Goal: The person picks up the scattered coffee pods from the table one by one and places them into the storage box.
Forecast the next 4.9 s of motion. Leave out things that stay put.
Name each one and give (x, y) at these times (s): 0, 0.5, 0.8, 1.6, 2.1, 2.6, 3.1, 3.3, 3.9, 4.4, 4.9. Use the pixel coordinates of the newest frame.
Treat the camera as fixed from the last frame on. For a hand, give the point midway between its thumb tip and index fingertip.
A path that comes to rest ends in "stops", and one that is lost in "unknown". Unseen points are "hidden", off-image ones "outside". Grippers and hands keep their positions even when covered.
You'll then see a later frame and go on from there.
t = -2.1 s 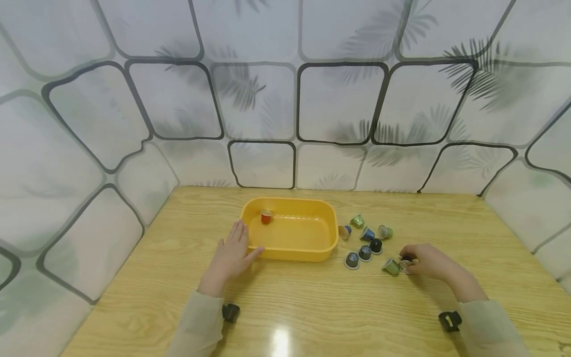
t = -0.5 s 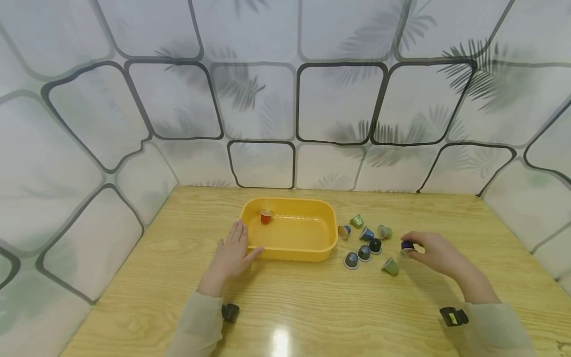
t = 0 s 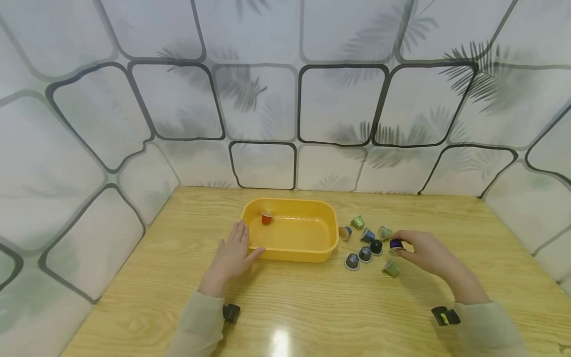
dark blue-purple coffee pod: (395, 245) (377, 239) (366, 237) (345, 230) (326, 224) (309, 221) (295, 219) (290, 219) (276, 220) (265, 222) (259, 225)
right hand: (390, 245) (373, 240) (362, 238) (341, 232) (323, 225) (305, 223) (292, 220) (287, 220) (272, 221) (261, 224) (256, 227)

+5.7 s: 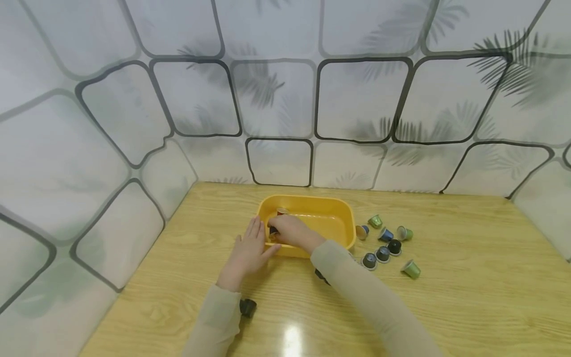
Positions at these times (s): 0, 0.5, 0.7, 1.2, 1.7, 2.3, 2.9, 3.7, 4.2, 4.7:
right hand: (273, 233) (273, 235) (272, 236) (273, 237) (273, 237) (273, 237) (271, 227) (280, 227) (301, 228) (319, 230)

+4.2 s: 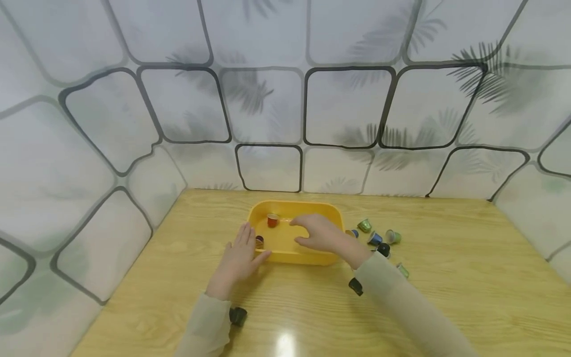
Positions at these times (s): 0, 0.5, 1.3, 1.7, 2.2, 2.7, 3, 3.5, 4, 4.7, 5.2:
right hand: (292, 232) (309, 234) (337, 235) (350, 233) (364, 228) (375, 225) (385, 225) (389, 230) (389, 233) stops

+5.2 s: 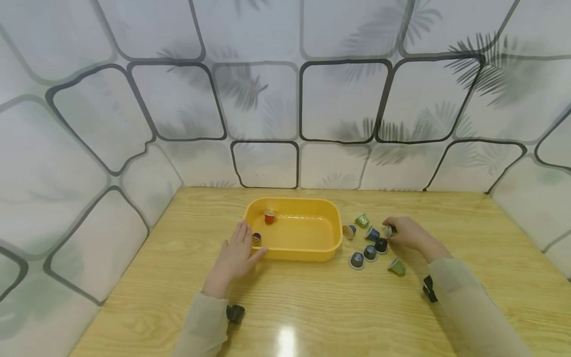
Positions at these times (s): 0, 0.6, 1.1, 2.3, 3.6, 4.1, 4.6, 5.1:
pale green coffee pod: (390, 231) (390, 231) (390, 226) (378, 218) (337, 221) (321, 223) (306, 228) (294, 234)
right hand: (385, 231) (385, 231) (385, 225) (373, 219) (332, 221) (316, 223) (302, 227) (290, 233)

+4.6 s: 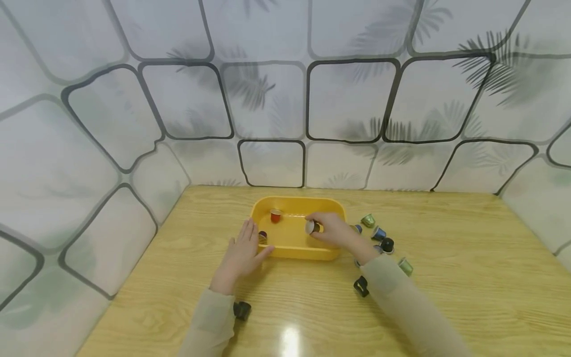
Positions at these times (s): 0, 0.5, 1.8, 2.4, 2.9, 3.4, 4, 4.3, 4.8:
pale green coffee pod: (312, 227) (300, 232) (286, 236) stops
right hand: (308, 226) (296, 232) (282, 240) (282, 241) (282, 241) (282, 241) (282, 240) stops

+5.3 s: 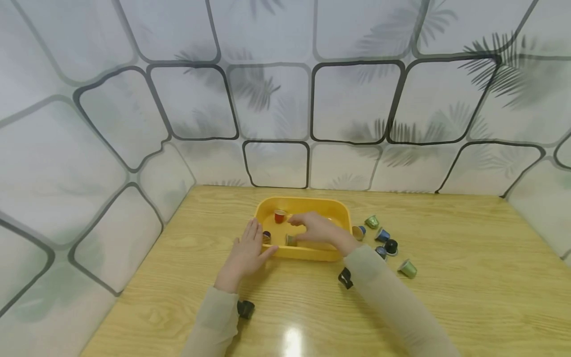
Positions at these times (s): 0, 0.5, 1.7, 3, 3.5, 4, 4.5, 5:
right hand: (291, 230) (300, 227) (332, 228) (376, 237) (386, 242) (388, 249) (391, 256) (393, 263)

